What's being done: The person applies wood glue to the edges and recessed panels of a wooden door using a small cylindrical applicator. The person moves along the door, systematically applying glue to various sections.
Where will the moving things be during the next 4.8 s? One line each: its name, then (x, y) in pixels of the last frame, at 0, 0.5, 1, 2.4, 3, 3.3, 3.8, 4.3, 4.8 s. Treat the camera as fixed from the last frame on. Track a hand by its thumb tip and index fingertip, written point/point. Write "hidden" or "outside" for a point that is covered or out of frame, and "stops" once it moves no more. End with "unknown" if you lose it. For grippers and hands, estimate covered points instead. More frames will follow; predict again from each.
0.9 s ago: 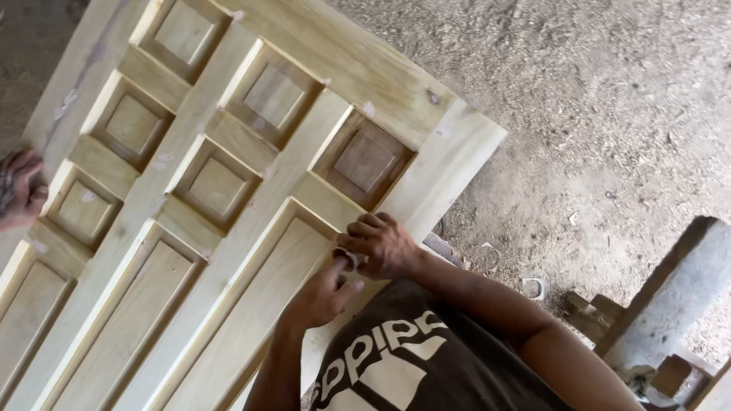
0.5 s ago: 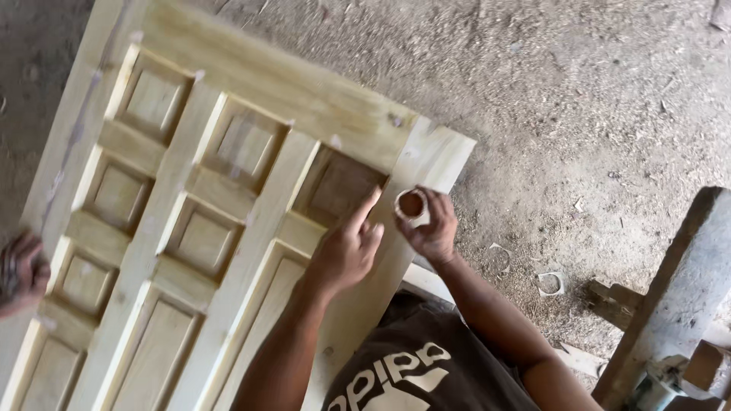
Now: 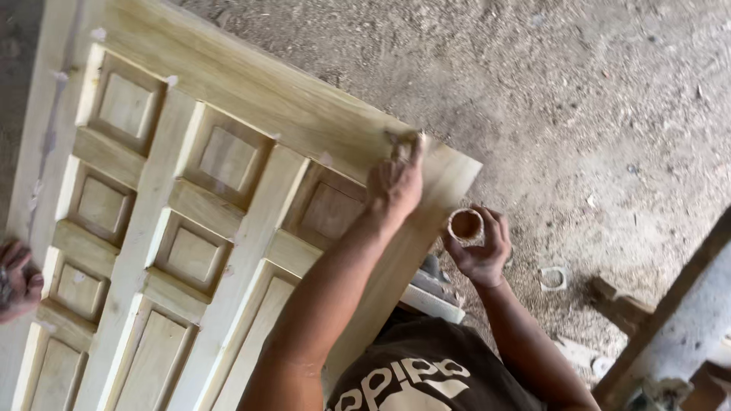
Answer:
small round glue cup with white rim: (465, 225) (413, 208) (285, 284) (321, 127) stops
left hand: (403, 162)/(414, 128) (375, 237)/(371, 210) (280, 342)/(268, 311) (174, 107)/(186, 85) (207, 135)/(174, 106) (222, 137)/(193, 98) (221, 165)/(201, 112) (238, 145)/(206, 110) (215, 123)/(202, 110)
right hand: (445, 228)/(473, 205) (403, 216)/(410, 186) (292, 287)/(276, 270) (307, 139)/(320, 107) stops

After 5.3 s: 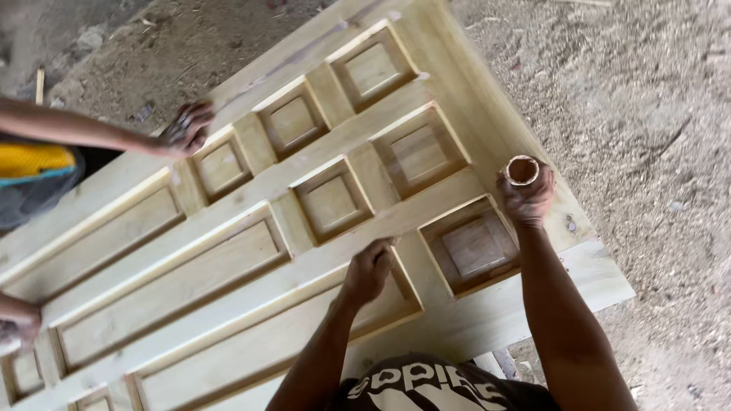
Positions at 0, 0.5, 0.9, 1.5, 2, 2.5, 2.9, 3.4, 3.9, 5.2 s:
small round glue cup with white rim: (522, 171) (385, 326) (428, 371) (530, 382) (697, 379) outside outside outside outside outside
left hand: (388, 254)/(393, 241) (376, 357)/(379, 325) (406, 409)/(418, 372) outside/(530, 409) outside/(688, 391) outside outside outside outside (413, 43)/(394, 61)
right hand: (499, 173)/(528, 160) (387, 333)/(382, 306) (427, 368)/(438, 350) (523, 380)/(546, 366) (684, 386)/(711, 358) (722, 296)/outside outside outside outside outside

